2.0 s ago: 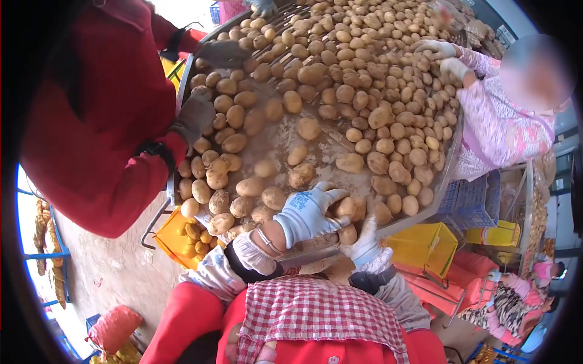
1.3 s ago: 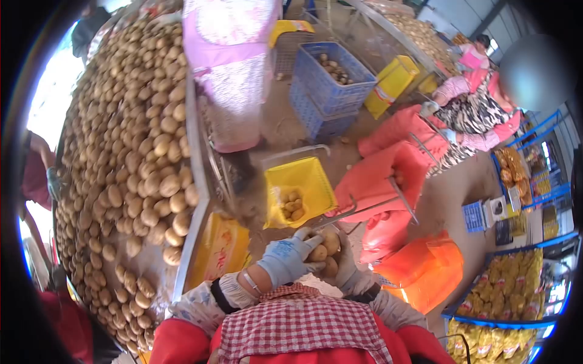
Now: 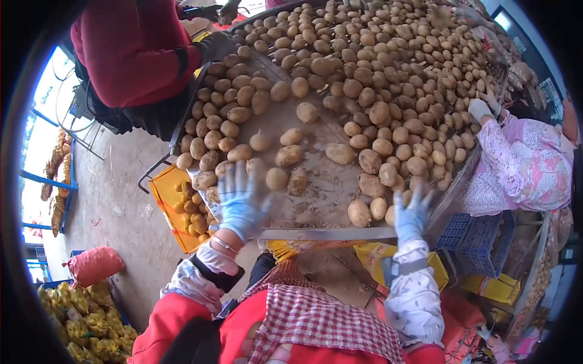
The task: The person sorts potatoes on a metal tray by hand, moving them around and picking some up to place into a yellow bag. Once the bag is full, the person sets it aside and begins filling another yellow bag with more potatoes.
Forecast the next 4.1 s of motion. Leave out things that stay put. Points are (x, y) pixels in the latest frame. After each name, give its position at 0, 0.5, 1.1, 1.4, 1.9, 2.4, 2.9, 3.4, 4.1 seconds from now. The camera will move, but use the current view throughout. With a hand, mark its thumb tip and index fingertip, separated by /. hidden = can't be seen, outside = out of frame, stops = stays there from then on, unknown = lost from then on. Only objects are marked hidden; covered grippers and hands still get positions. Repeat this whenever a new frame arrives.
handful of potatoes: hidden hidden hidden (343, 139) (349, 196) (324, 195) (354, 197) (385, 275) hidden
left hand: (272, 198)/(255, 165) (254, 161)/(245, 132) (264, 195)/(270, 159) (245, 178)/(250, 147) (274, 207)/(288, 194) (258, 174)/(261, 147) (294, 132)/(299, 122) (367, 243)/(385, 227) (313, 182)/(320, 159)
right hand: (392, 199)/(422, 183) (317, 222)/(325, 213) (335, 140)/(344, 121) (336, 144)/(345, 130) (342, 196)/(357, 187) (357, 179)/(322, 171) (389, 191)/(357, 176) (412, 266)/(388, 249) (443, 350)/(441, 344)

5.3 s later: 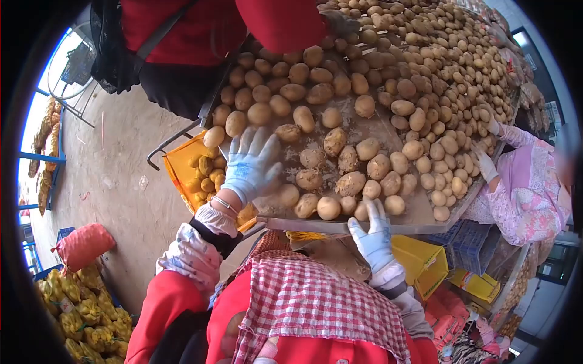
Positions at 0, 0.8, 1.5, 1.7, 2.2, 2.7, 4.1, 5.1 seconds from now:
brown potato: (329, 208) (281, 196) hidden hidden hidden hidden hidden hidden
handful of potatoes: hidden hidden hidden hidden hidden hidden (360, 168) (388, 148)
left hand: (280, 171)/(273, 134) (267, 164)/(275, 134) (218, 194)/(207, 181) (223, 224)/(224, 216) (239, 106)/(243, 81) (223, 144)/(227, 120) (316, 61)/(316, 41) (301, 72)/(293, 61)
right hand: (356, 220)/(373, 197) (275, 205)/(280, 178) (357, 191)/(360, 172) (377, 188)/(387, 179) (330, 150)/(341, 132) (328, 189)/(338, 172) (346, 173)/(363, 159) (423, 146)/(393, 128)

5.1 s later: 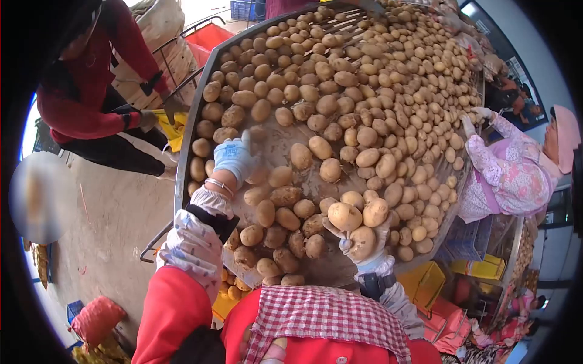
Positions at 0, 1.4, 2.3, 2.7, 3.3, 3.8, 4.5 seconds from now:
handful of potatoes: hidden hidden (393, 217) (421, 192) (431, 223) (437, 269) hidden
left hand: (258, 153)/(248, 139) (361, 246)/(368, 219) (385, 176)/(392, 150) (375, 203)/(374, 190) (358, 216)/(358, 199) (347, 212)/(338, 194) (337, 250)/(330, 224)
right hand: (393, 209)/(361, 203) (430, 244)/(444, 231) (390, 221)/(397, 201) (414, 199)/(421, 183) (443, 219)/(433, 206) (450, 272)/(444, 249) (425, 221)/(440, 209)

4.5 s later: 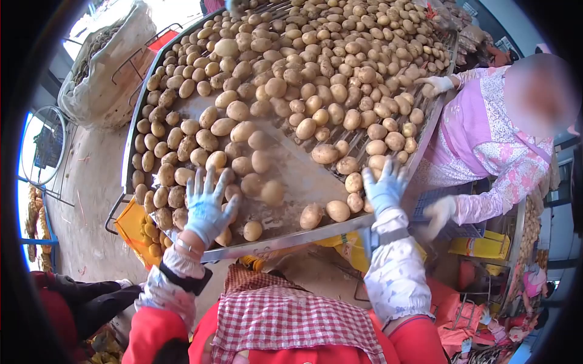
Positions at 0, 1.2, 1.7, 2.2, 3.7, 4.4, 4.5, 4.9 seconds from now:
handful of small potatoes: hidden hidden hidden hidden (272, 190) (265, 181) (261, 183) (261, 170)
left hand: (237, 200)/(227, 171) (233, 224)/(213, 190) (228, 237)/(220, 224) (198, 202)/(193, 183) (243, 183)/(246, 160) (169, 121)/(169, 117) (170, 120)/(169, 116) (187, 135)/(185, 115)
right hand: (367, 172)/(387, 157) (307, 197)/(303, 191) (425, 241)/(426, 237) (310, 215)/(309, 201) (300, 164)/(273, 171) (292, 146)/(257, 159) (282, 149)/(253, 161) (276, 158)/(262, 159)

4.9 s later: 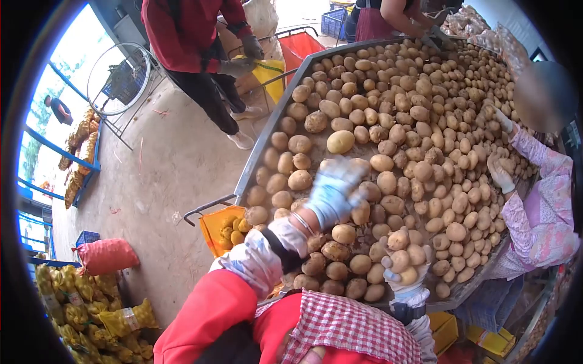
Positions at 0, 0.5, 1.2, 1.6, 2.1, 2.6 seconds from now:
handful of small potatoes: (406, 255) (418, 257) (420, 272) (419, 304) (411, 315) (411, 321)
left hand: (355, 194)/(356, 170) (338, 131)/(330, 116) (298, 226)/(295, 211) (309, 202)/(304, 186) (339, 208)/(340, 196) (355, 283)/(363, 257)
right hand: (426, 254)/(407, 243) (406, 264)/(423, 243) (412, 268)/(429, 246) (446, 300)/(427, 279) (439, 312)/(413, 295) (437, 314)/(420, 295)

